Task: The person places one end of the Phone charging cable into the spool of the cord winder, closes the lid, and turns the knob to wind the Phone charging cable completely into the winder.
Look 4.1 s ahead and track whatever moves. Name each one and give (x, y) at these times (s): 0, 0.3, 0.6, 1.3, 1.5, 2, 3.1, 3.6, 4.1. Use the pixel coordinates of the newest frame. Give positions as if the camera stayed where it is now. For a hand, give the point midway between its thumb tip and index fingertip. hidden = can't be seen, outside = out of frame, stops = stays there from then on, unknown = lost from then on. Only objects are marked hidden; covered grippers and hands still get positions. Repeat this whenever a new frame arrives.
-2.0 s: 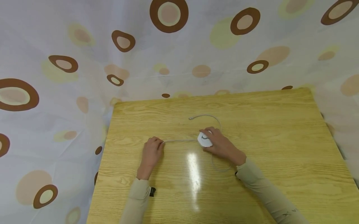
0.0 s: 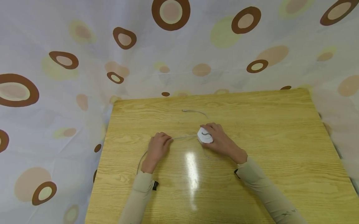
white hexagonal cord winder: (205, 136) (208, 135) (209, 134) (210, 128) (211, 126) (216, 117) (239, 95) (247, 92) (253, 90)
white phone charging cable: (194, 136) (195, 135) (196, 134) (197, 128) (197, 125) (203, 133) (219, 126) (224, 121) (227, 122)
left hand: (177, 139) (175, 138) (175, 137) (187, 126) (189, 120) (194, 123) (191, 136) (188, 138) (186, 139)
right hand: (205, 134) (207, 134) (209, 133) (208, 127) (210, 125) (213, 117) (237, 95) (245, 91) (250, 89)

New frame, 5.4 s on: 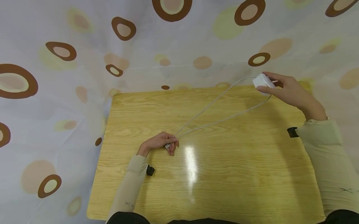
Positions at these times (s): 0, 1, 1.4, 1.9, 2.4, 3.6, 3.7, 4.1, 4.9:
white hexagonal cord winder: (264, 83) (267, 88) (267, 88) (266, 91) (257, 102) (229, 129) (226, 129) (222, 130) (210, 132)
white phone charging cable: (230, 118) (230, 120) (230, 120) (231, 123) (226, 133) (206, 152) (205, 153) (204, 156) (200, 156)
left hand: (181, 142) (179, 144) (180, 144) (180, 144) (179, 140) (163, 124) (163, 124) (173, 121) (212, 131)
right hand: (262, 81) (265, 86) (266, 86) (265, 88) (257, 99) (232, 121) (230, 121) (224, 123) (215, 125)

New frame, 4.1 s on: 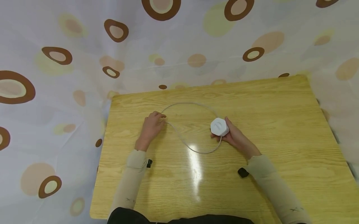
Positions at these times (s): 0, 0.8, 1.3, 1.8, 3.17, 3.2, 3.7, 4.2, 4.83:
white hexagonal cord winder: (219, 127) (208, 129) (205, 135) (203, 134) (200, 136) stops
white phone charging cable: (202, 153) (198, 154) (199, 155) (197, 109) (194, 103) (194, 103) (194, 105) (196, 107) (196, 107)
left hand: (171, 119) (209, 128) (206, 132) (205, 133) (202, 133) stops
right hand: (221, 120) (213, 122) (209, 129) (209, 130) stops

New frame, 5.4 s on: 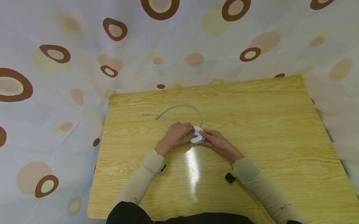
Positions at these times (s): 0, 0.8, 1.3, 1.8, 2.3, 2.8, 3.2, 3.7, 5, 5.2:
white phone charging cable: (194, 108) (194, 110) (194, 111) (191, 119) (191, 120) (191, 122) (193, 122) (208, 125) stops

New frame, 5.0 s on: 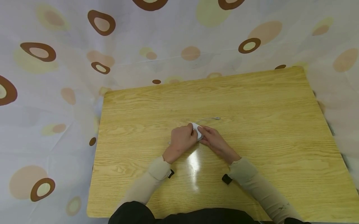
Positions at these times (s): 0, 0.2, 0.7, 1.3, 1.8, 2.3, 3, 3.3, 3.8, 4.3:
white phone charging cable: (205, 119) (206, 119) (206, 120) (201, 122) (192, 145) (191, 147) (194, 147) (194, 146) stops

